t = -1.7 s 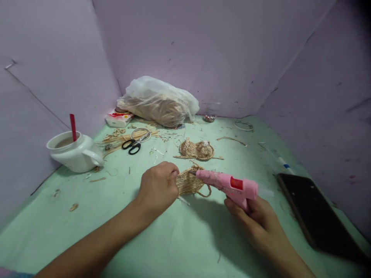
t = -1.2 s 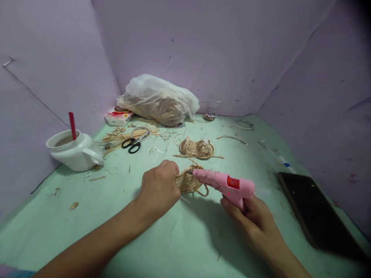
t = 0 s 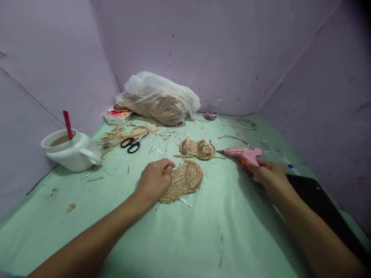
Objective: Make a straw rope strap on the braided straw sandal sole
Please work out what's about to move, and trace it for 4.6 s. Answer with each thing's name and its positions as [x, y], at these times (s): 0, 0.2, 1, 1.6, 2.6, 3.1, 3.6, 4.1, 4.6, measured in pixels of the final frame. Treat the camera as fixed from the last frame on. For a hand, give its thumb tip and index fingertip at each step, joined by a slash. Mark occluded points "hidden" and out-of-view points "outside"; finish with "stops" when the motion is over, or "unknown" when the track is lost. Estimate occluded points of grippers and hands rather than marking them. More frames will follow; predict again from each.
pink hot glue gun: hidden hidden [243, 187] [239, 184] [238, 184] [269, 155] [257, 153] [247, 150] [247, 150]
braided straw sandal sole: [181, 181] [182, 181] [186, 182] [186, 182] [186, 183] [186, 183] [185, 184] [189, 186] [196, 191]
left hand: [170, 167]/[175, 170] [170, 169]/[175, 171] [175, 173]/[180, 176] [175, 174]/[180, 177] [175, 174]/[179, 178] [174, 172]/[177, 176] [175, 171]/[177, 176] [178, 177]/[181, 174] [193, 207]/[193, 174]

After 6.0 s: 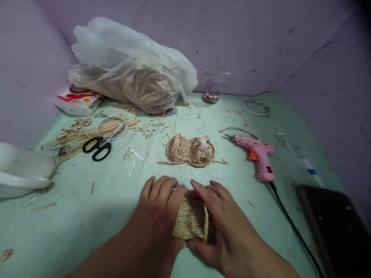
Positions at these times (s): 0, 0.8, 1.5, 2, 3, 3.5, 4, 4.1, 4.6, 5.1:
braided straw sandal sole: [189, 218] [193, 221] [191, 216] [202, 261] [189, 253] [190, 254] stops
left hand: [181, 236]/[190, 196] [181, 237]/[186, 209] [181, 235]/[185, 202] [167, 200]/[167, 190] [170, 213]/[178, 195] [172, 218]/[179, 208] [168, 214]/[175, 202] [169, 214]/[176, 202] stops
right hand: [195, 236]/[193, 184] [203, 258]/[200, 185] [211, 236]/[209, 188] [223, 213]/[215, 191] [218, 225]/[207, 196] [203, 223]/[200, 207] [206, 220]/[201, 203] [206, 219]/[200, 203] [205, 221]/[201, 210] [204, 227]/[199, 207]

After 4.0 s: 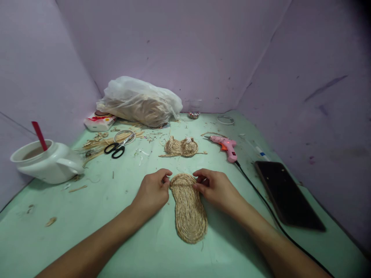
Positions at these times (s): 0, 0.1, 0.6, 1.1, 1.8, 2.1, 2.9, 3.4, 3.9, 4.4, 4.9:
braided straw sandal sole: [188, 208] [189, 207] [188, 208] [188, 207] [185, 203] [185, 202] [184, 205] [184, 205] [184, 203] [184, 202] [186, 199]
left hand: [169, 181]/[174, 176] [169, 181]/[174, 177] [170, 182]/[175, 179] [169, 181]/[173, 179] [169, 179]/[171, 175] [169, 180]/[171, 175] [168, 180]/[172, 175] [170, 177]/[170, 173] [169, 179]/[170, 172] [170, 178]/[171, 172] [166, 176]/[167, 172]

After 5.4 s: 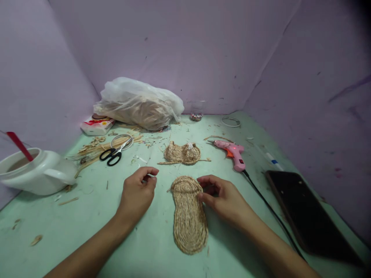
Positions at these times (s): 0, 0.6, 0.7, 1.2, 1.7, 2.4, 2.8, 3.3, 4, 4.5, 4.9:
braided straw sandal sole: [189, 214] [189, 215] [189, 215] [190, 216] [190, 216] [186, 215] [185, 216] [177, 199] [180, 216] [173, 218] [174, 219]
left hand: [155, 178]/[157, 174] [162, 185]/[166, 184] [162, 186]/[167, 185] [165, 189]/[168, 187] [168, 191]/[172, 190] [169, 193]/[176, 195] [170, 194]/[177, 195] [172, 194]/[171, 191] [176, 203]/[174, 206] [163, 182]/[163, 185] [152, 170]/[154, 169]

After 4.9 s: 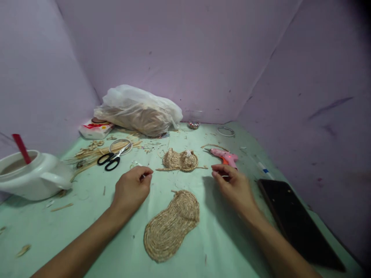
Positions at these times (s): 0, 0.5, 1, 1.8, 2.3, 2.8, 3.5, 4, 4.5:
short straw rope piece: [181, 169] [182, 171] [177, 177] [187, 196] [221, 191] [190, 185] [190, 187] [188, 191] [188, 194]
left hand: [151, 175]/[153, 174] [159, 177]/[160, 180] [164, 184]/[162, 187] [176, 203]/[175, 204] [181, 192]/[178, 194] [173, 196]/[172, 200] [171, 198]/[175, 201] [168, 202]/[171, 207] [169, 204]/[170, 210]
right hand: [212, 171]/[209, 167] [208, 170]/[205, 171] [215, 175]/[211, 166] [205, 190]/[196, 192] [268, 189]/[253, 197] [209, 207]/[207, 210] [204, 218]/[196, 211] [201, 215]/[204, 215] [205, 212]/[205, 213]

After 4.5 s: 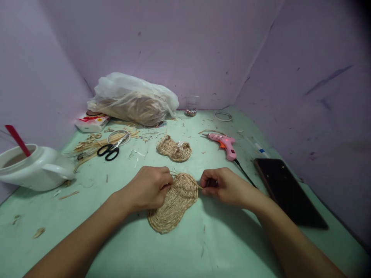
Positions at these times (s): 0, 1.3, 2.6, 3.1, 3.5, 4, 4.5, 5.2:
braided straw sandal sole: [174, 203] [174, 203] [174, 203] [174, 203] [180, 208] [180, 208] [182, 194] [185, 192]
short straw rope piece: [187, 175] [192, 171] [198, 168] [210, 161] [206, 161] [206, 167] [215, 159] [215, 159]
left hand: [169, 185]/[170, 191] [167, 177]/[174, 178] [185, 178]/[180, 187] [173, 173]/[171, 177] [180, 195]/[173, 189] [181, 195]/[173, 192] [178, 181]/[171, 183] [168, 172]/[174, 171]
right hand: [203, 191]/[203, 191] [205, 191]/[209, 193] [181, 187]/[188, 192] [217, 159]/[214, 153] [214, 158]/[215, 162] [215, 164]/[213, 157] [196, 171]/[198, 180] [192, 173]/[193, 174]

